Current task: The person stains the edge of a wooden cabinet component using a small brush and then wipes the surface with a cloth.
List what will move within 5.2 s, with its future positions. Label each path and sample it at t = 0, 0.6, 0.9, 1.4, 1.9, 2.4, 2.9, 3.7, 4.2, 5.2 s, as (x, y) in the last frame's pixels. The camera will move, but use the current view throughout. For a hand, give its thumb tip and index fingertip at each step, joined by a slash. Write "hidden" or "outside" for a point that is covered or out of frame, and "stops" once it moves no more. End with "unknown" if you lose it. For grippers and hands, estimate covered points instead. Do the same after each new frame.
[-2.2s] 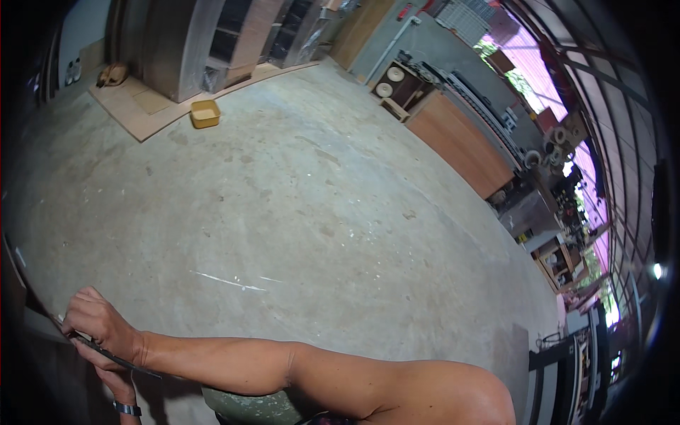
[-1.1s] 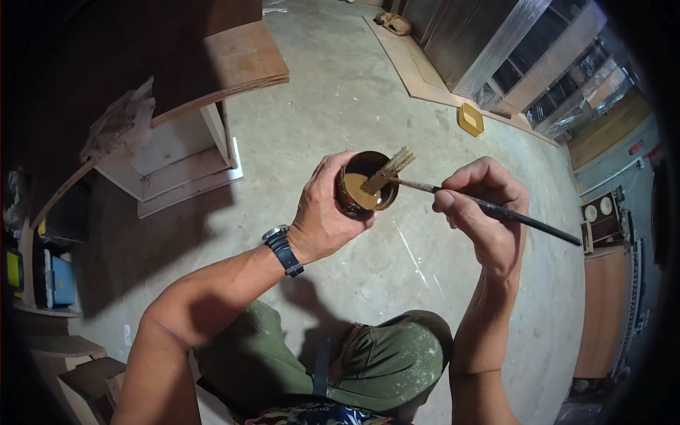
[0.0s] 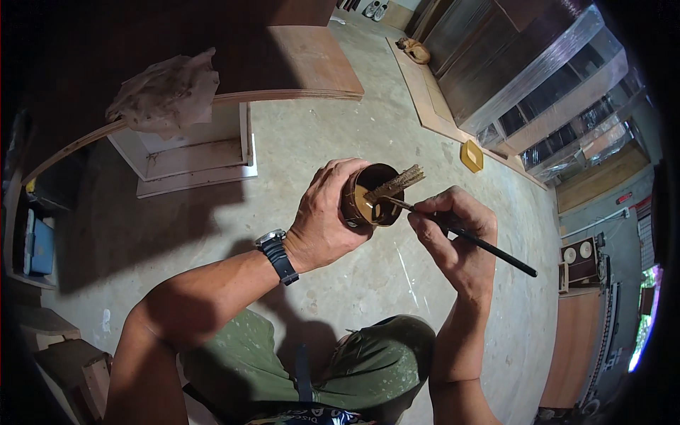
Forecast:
small black-handled paintbrush: (459, 232) (539, 241) (530, 171) (596, 167) (568, 153) (584, 118) (588, 117) (581, 121) stops
small can of stain with stirring stick: (373, 197) (372, 180) (387, 181) (378, 184) (376, 175) (369, 171) (368, 172) (368, 171) (367, 171) (363, 171)
left hand: (368, 219)/(368, 162) (375, 204)/(363, 157) (387, 202)/(377, 161) (374, 206)/(368, 162) (375, 198)/(366, 154) (370, 195)/(360, 152) (369, 196)/(355, 151) (369, 194)/(356, 151) stops
right hand: (417, 218)/(421, 211) (507, 202)/(530, 175) (473, 80)/(491, 55) (516, 40)/(525, 14) (498, 50)/(508, 19) (492, 0)/outside (494, 4)/outside (491, 6)/outside (493, 14)/(505, 9) (490, 7)/outside

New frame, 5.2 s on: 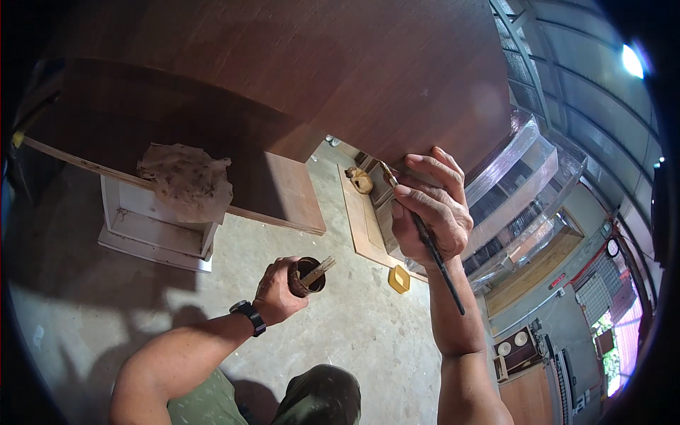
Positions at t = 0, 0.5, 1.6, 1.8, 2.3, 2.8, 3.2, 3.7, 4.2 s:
small black-handled paintbrush: (425, 236) (427, 238) (434, 241) (436, 244) (434, 241) (436, 241) (437, 242) (440, 243) (443, 245)
right hand: (393, 188)/(392, 190) (397, 191)/(397, 192) (407, 199)/(410, 195) (408, 201)/(411, 199) (408, 198)/(408, 196) (411, 202)/(413, 195) (412, 202)/(414, 199) (417, 205)/(419, 200) (422, 207)/(423, 203)

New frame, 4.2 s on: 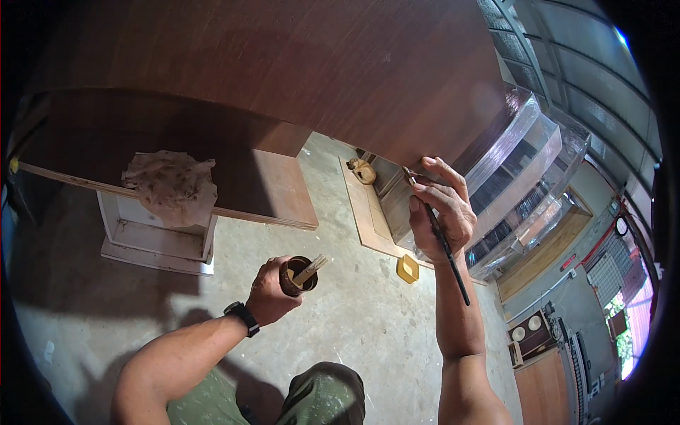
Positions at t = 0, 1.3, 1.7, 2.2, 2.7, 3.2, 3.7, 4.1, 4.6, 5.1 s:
small black-handled paintbrush: (440, 234) (375, 296) (380, 289) (375, 296) (443, 265) (438, 245) (434, 237) stops
small can of stain with stirring stick: (299, 275) (316, 283) (313, 279) (312, 276) (305, 274) stops
left hand: (299, 290)/(302, 268) (312, 298)/(314, 259) (309, 294)/(310, 257) (309, 292)/(307, 255) (304, 293)/(297, 257) (302, 293)/(299, 259) stops
right hand: (414, 193)/(413, 189) (341, 299)/(340, 292) (345, 289)/(347, 282) (355, 295)/(342, 293) (413, 247)/(426, 236) (409, 206)/(411, 200) (401, 197)/(402, 194) stops

